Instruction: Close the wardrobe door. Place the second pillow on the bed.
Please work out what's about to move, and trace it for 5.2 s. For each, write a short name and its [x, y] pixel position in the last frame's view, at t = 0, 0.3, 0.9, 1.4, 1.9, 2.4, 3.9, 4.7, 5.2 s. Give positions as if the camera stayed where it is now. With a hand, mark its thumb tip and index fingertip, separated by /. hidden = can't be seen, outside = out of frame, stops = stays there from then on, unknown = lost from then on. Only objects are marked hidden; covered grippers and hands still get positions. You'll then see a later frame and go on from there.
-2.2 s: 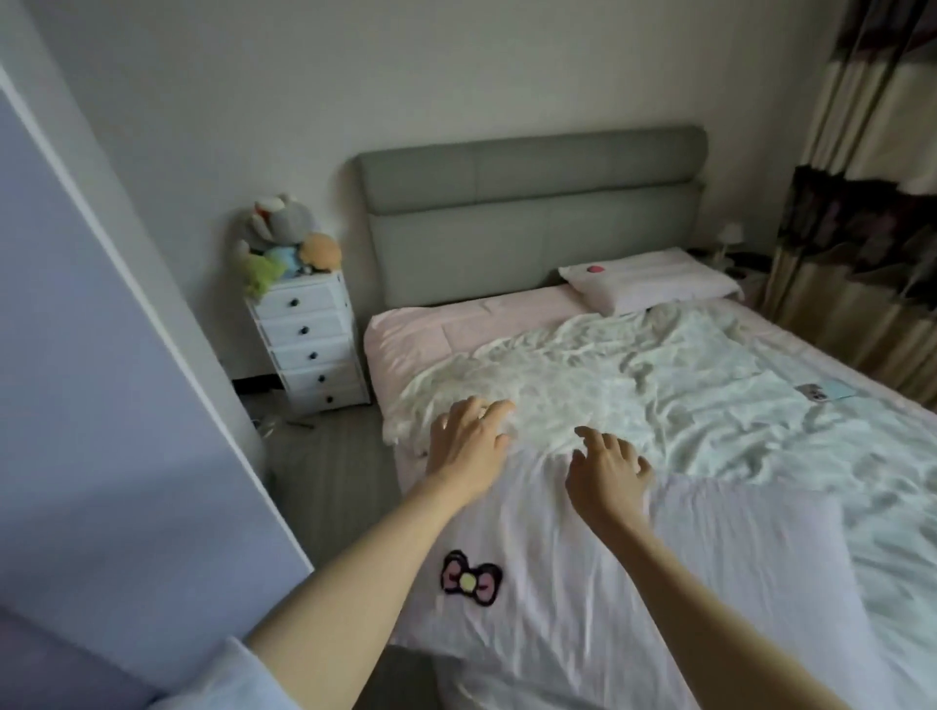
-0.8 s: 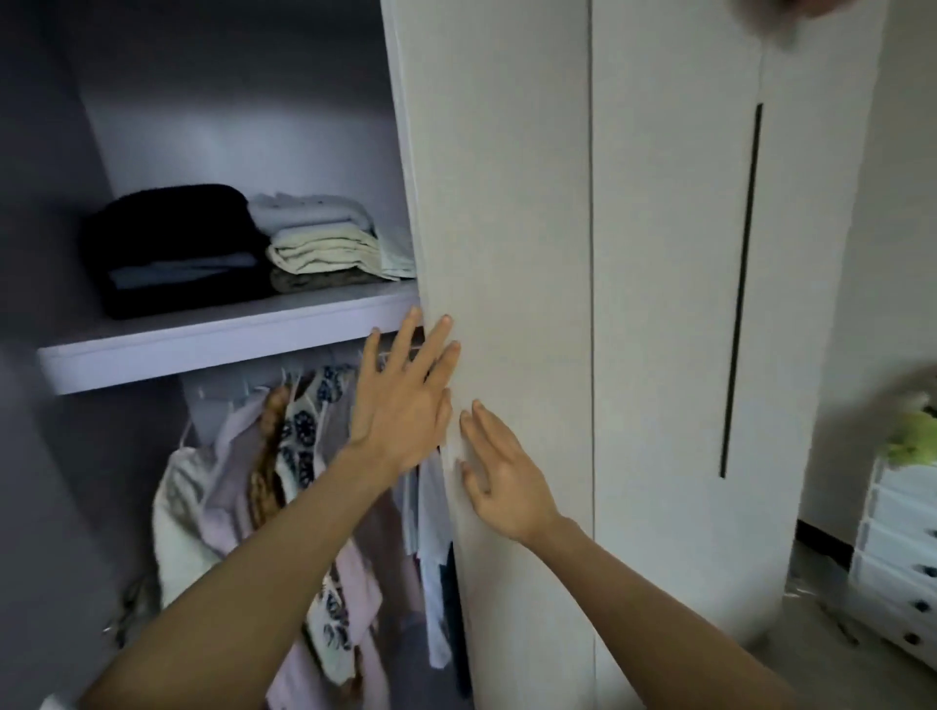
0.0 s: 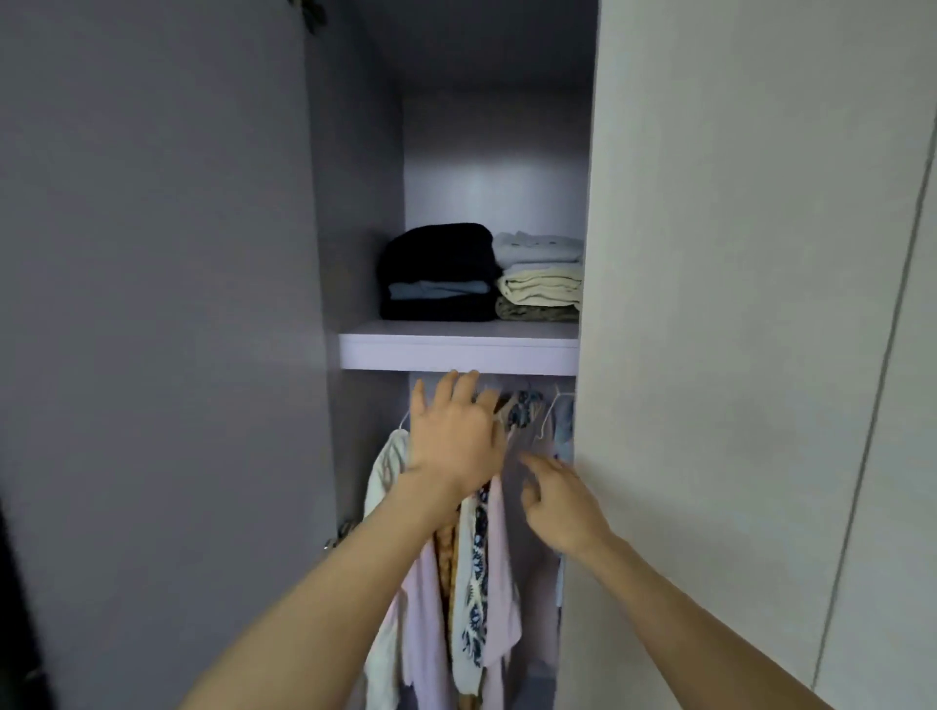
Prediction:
pale wardrobe door with long black handle: [161, 351] [161, 351] [186, 486] [388, 412] [422, 327] [421, 319] hidden hidden hidden
left hand: [497, 415]/[494, 387] [248, 536]/[259, 502] outside [486, 499]/[465, 464] [551, 420]/[547, 377] [527, 412]/[538, 369] outside unknown
right hand: [528, 478]/[518, 445] [324, 586]/[295, 563] [171, 674]/[147, 621] [487, 562]/[486, 505] [568, 493]/[564, 442] [572, 454]/[559, 414] unknown

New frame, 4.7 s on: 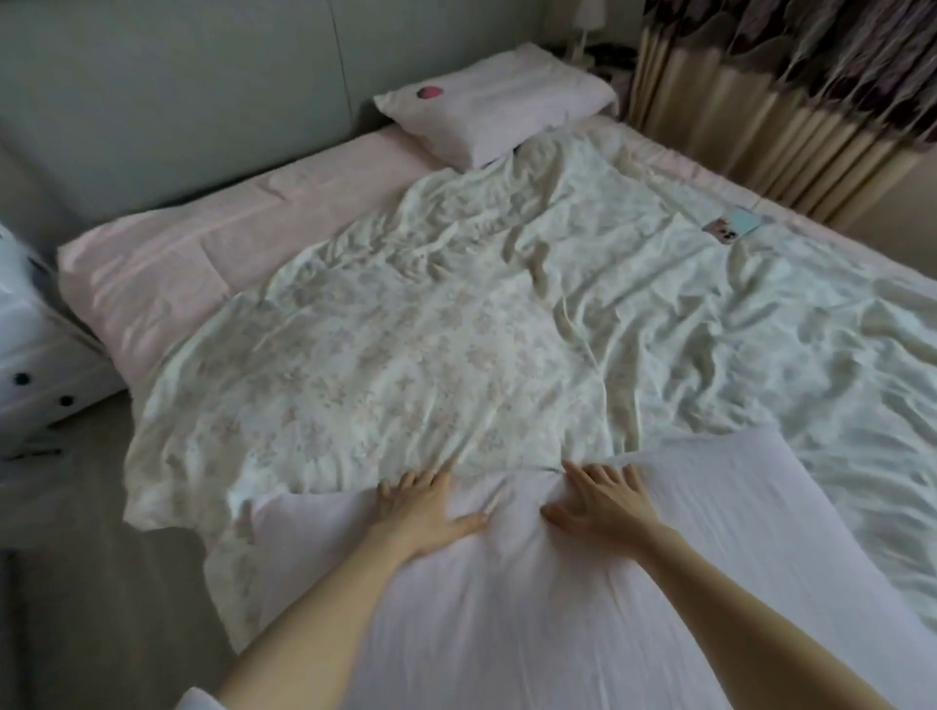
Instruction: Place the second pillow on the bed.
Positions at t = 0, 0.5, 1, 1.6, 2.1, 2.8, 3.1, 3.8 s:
pale pink pillow with bow patch: [564, 615] [504, 619] outside outside [10, 17] [180, 115] [193, 139] [223, 153]
left hand: [488, 515]/[447, 468] [420, 495]/[403, 518] outside outside outside [141, 95]/[145, 78] [175, 131]/[181, 108] [224, 92]/[221, 103]
right hand: [543, 504]/[564, 454] [545, 494]/[557, 494] [122, 289]/[162, 297] outside/[9, 42] outside [204, 107]/[218, 90] [237, 166]/[269, 169] [280, 193]/[294, 207]

